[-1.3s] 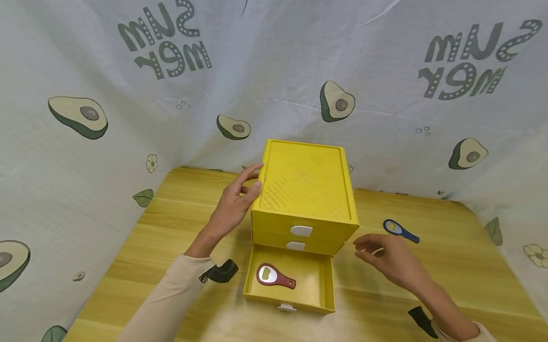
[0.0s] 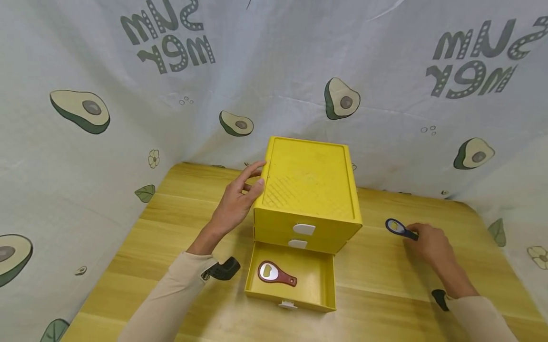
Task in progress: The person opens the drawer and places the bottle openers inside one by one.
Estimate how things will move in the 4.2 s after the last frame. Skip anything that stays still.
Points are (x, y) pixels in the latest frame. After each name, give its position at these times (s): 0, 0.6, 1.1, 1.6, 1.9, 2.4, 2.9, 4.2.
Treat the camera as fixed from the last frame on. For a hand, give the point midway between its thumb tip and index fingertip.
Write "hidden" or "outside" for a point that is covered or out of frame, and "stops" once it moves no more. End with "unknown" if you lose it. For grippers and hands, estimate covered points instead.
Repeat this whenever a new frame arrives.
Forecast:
blue bottle opener: (401, 229) (399, 231) (399, 231) (392, 235) (384, 242) (368, 259) (349, 272) (304, 270)
right hand: (420, 236) (419, 241) (418, 244) (412, 248) (405, 257) (391, 275) (371, 287) (324, 283)

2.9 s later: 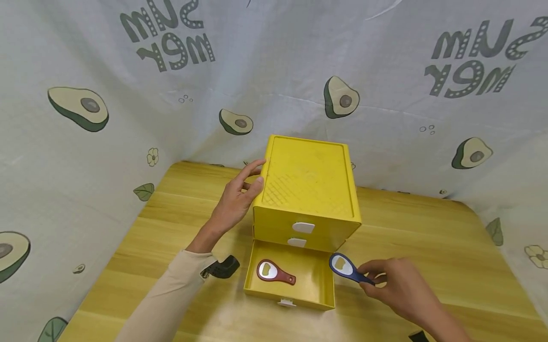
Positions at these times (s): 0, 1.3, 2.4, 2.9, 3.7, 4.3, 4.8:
blue bottle opener: (348, 270) (304, 268) (301, 261) stops
yellow drawer with white handle: (290, 276) (290, 276) (290, 276) (290, 276) (290, 274) (291, 266) (292, 259)
right hand: (370, 286) (323, 282) (316, 303) (305, 325) (305, 314) (307, 296) (307, 282)

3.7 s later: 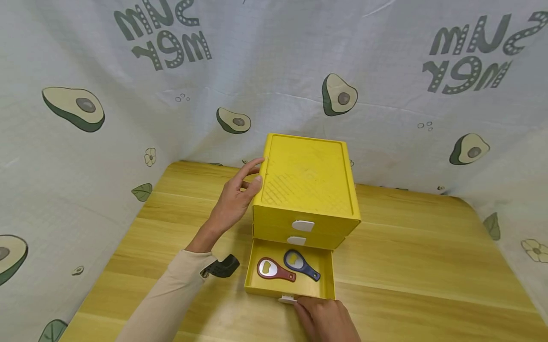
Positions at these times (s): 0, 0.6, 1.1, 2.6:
yellow drawer with white handle: (290, 273) (290, 264) (291, 258) (292, 250)
right hand: (305, 312) (307, 294) (307, 280) (311, 261)

